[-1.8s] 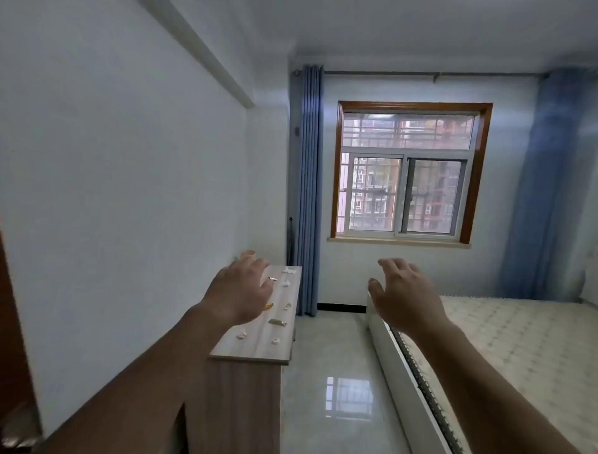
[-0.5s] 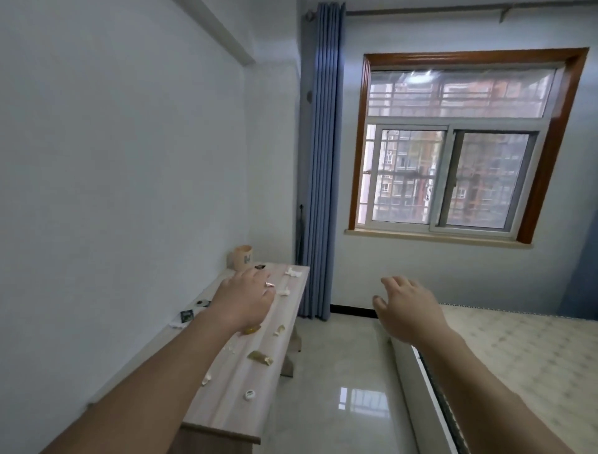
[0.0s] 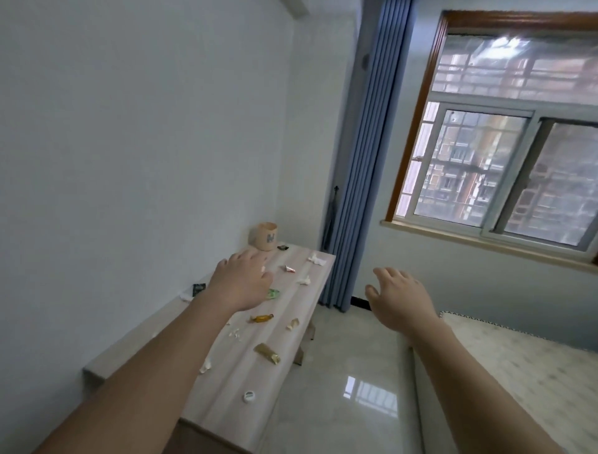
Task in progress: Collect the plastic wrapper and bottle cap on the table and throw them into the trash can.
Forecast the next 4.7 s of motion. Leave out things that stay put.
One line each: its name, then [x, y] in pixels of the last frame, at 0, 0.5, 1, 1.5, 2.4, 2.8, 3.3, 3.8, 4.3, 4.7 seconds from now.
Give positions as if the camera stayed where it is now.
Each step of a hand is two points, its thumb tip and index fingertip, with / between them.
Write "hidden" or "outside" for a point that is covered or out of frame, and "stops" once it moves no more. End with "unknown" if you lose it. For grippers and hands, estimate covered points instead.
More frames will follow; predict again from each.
long gold plastic wrapper: [267, 353] [267, 353] [267, 353] [267, 353] [260, 351] [270, 347] [276, 338] hidden hidden hidden
left hand: [269, 268]/[265, 254] [268, 264]/[263, 256] [256, 307]/[247, 301] [249, 366]/[241, 363] [249, 390]/[245, 391] [239, 373]/[237, 384] [221, 367]/[222, 367] [204, 373]/[203, 360] [218, 358]/[214, 360] [213, 351]/[209, 358]
right hand: [368, 282]/[374, 271] [329, 269]/[332, 263] [304, 297]/[304, 293] [280, 337]/[279, 329] [267, 355]/[265, 355] [274, 346]/[268, 348] [273, 339]/[280, 340] [279, 330]/[277, 325] [285, 325]/[291, 321] [283, 320]/[286, 323]

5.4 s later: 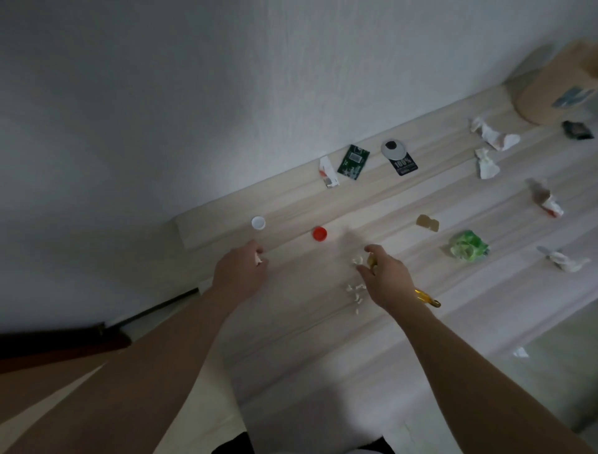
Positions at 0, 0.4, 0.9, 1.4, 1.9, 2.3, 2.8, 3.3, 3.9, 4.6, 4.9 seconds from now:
small gold plastic wrapper: [373, 265] [335, 233] [323, 233] [332, 237] [342, 242] [351, 246] [445, 326] outside outside outside outside
plain white bottle cap: [258, 223] [258, 223] [264, 229] [261, 247] [262, 246] [279, 253] [354, 292] [522, 350] outside outside outside
red bottle cap: [320, 234] [320, 234] [320, 234] [299, 234] [309, 234] [340, 247] [428, 318] outside outside outside outside
left hand: [265, 257]/[261, 250] [266, 226]/[253, 204] [271, 230]/[262, 222] [271, 248]/[258, 243] [272, 248]/[259, 240] [293, 259]/[276, 249] [372, 305]/[354, 287] [548, 368]/[523, 344] outside outside outside
right hand: [360, 264]/[364, 247] [318, 239]/[330, 217] [316, 232]/[324, 235] [292, 246]/[302, 229] [305, 239]/[314, 234] [333, 255]/[343, 241] [415, 329]/[432, 314] outside outside outside outside

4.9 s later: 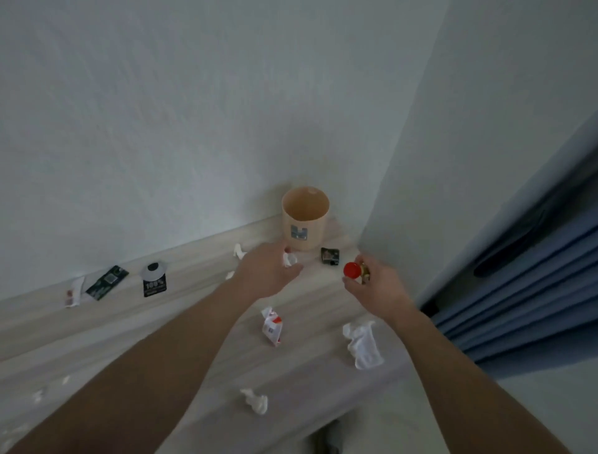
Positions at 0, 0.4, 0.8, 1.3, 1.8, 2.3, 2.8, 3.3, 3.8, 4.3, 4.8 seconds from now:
long gold plastic wrapper: hidden hidden hidden hidden hidden hidden hidden [297, 237] [297, 237] [292, 252] [296, 238]
small gold plastic wrapper: [365, 273] [375, 235] [387, 219] [385, 219] [376, 211] hidden hidden hidden hidden hidden hidden
plain white bottle cap: [290, 259] [307, 207] [316, 187] hidden hidden hidden hidden hidden hidden hidden hidden
red bottle cap: [352, 271] [364, 233] [376, 218] [374, 218] [368, 210] [317, 193] hidden hidden hidden hidden hidden
left hand: [303, 261]/[291, 248] [318, 210]/[307, 203] [325, 188]/[314, 183] [321, 200]/[313, 183] [301, 187]/[294, 170] [245, 195]/[235, 181] [226, 205]/[213, 193] [231, 204]/[220, 191] [227, 220]/[216, 205] [217, 227]/[206, 212] [224, 225]/[214, 212]
right hand: [345, 277]/[356, 273] [358, 240]/[366, 235] [372, 223]/[380, 220] [370, 222]/[376, 219] [363, 215]/[369, 213] [313, 195]/[316, 185] [297, 202]/[299, 178] [300, 200]/[308, 175] [297, 238]/[296, 225] [296, 262]/[297, 254] [303, 247]/[305, 251]

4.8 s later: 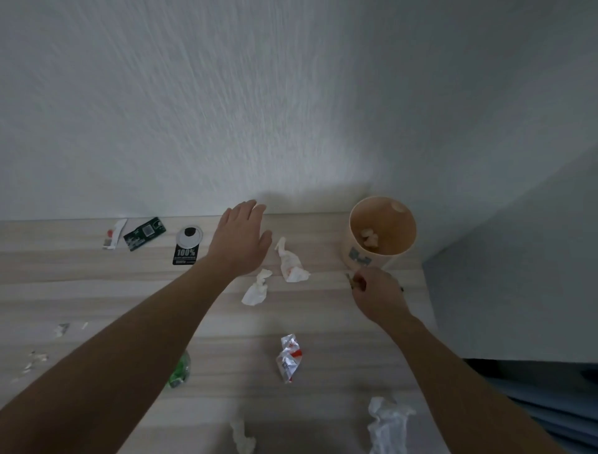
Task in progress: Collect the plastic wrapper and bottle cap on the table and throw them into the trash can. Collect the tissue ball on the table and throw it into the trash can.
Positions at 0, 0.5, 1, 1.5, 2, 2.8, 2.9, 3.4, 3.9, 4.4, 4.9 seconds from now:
long gold plastic wrapper: [352, 280] [393, 226] hidden hidden hidden hidden hidden hidden hidden hidden hidden
small twisted white tissue: [243, 437] [243, 437] [243, 437] [243, 437] [243, 437] [250, 437] [251, 431] [267, 401] hidden hidden hidden
large crumpled white tissue: [390, 426] [390, 426] [390, 426] [390, 426] [390, 426] [369, 417] [368, 417] [374, 393] [397, 354] [395, 303] [387, 296]
red and white plastic wrapper: [290, 357] [290, 357] [290, 357] [290, 357] [290, 357] [290, 357] [290, 357] [290, 357] [292, 357] [299, 343] [303, 333]
left hand: [267, 230]/[260, 206] [268, 232]/[262, 205] [262, 244]/[255, 213] [253, 340]/[252, 303] [240, 423]/[244, 384] [248, 444]/[251, 433] [251, 433]/[253, 427] [276, 404]/[264, 405] [293, 368]/[288, 343] [304, 356]/[297, 338] [308, 335]/[298, 334]
right hand: [359, 285]/[359, 291] [391, 233]/[395, 213] [406, 237]/[418, 215] [393, 344]/[409, 314] [379, 438]/[397, 403] [373, 438]/[375, 420] [374, 433]/[373, 420] [385, 405]/[385, 412] [383, 347]/[398, 365] [386, 303]/[398, 281] [381, 300]/[391, 289]

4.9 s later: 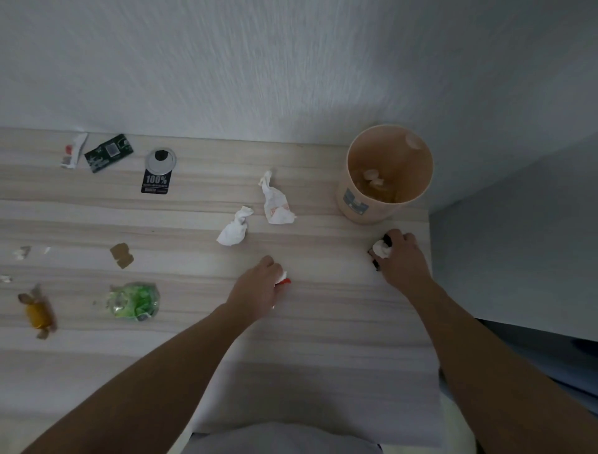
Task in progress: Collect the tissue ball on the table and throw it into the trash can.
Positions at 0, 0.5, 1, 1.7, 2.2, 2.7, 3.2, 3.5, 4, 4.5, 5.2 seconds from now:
large crumpled white tissue: [381, 249] [365, 257] [322, 236] [277, 216] [289, 229] [329, 246] [407, 262] [456, 273] [502, 289] [505, 286] [489, 262]
red and white plastic wrapper: [282, 279] [258, 276] [249, 255] [238, 228] [223, 234] [248, 237] [311, 218] [372, 183] [422, 157] [416, 153] hidden
small dark square wrapper: [380, 253] [355, 274] [315, 257] hidden hidden [325, 280] [398, 306] [446, 320] hidden hidden hidden
short crumpled white tissue: [235, 227] [235, 227] [236, 229] [244, 226] [232, 232] [260, 231] [319, 207] [375, 171] [419, 152] [416, 157] hidden
long crumpled white tissue: [276, 200] [276, 200] [276, 200] [262, 197] hidden hidden hidden hidden hidden hidden hidden
left hand: [286, 282]/[276, 280] [258, 278]/[259, 271] [229, 251]/[218, 247] [236, 231]/[238, 221] [222, 235]/[213, 235] [251, 236]/[244, 232] [316, 216]/[303, 219] [375, 189]/[372, 182] [424, 170]/[416, 162] [422, 174]/[429, 133] [401, 139]/[401, 93]
right hand: [373, 253]/[387, 242] [362, 263]/[366, 259] [315, 244]/[313, 234] [264, 221]/[264, 193] [282, 233]/[288, 231] [324, 253]/[329, 258] [408, 273]/[412, 279] [460, 286]/[464, 290] [500, 301]/[529, 319] [505, 299]/[537, 310] [490, 271]/[504, 282]

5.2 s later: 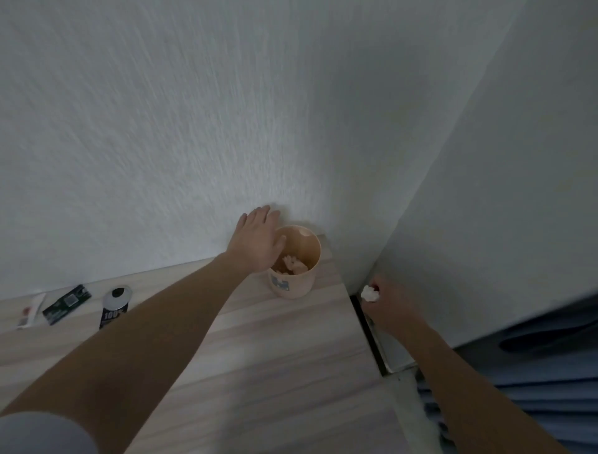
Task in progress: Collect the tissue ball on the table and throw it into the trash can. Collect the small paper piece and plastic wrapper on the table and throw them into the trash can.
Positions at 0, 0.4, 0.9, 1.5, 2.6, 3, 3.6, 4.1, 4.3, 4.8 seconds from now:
large crumpled white tissue: [370, 293] [332, 260] [290, 239] hidden hidden hidden hidden hidden hidden hidden
left hand: [283, 234]/[276, 210] [231, 242]/[221, 217] [193, 245]/[181, 221] [201, 245]/[191, 222] [57, 364]/[55, 328] [25, 368]/[21, 334] outside [3, 323]/[10, 304] [20, 322]/[31, 298] [22, 326]/[24, 325]
right hand: [368, 298]/[375, 301] [328, 265]/[331, 264] [283, 247]/[290, 234] [281, 236]/[291, 206] [212, 340]/[234, 304] [200, 334]/[218, 303] [138, 311]/[156, 281] [64, 316]/[85, 290] [52, 316]/[75, 290] [53, 315]/[64, 306]

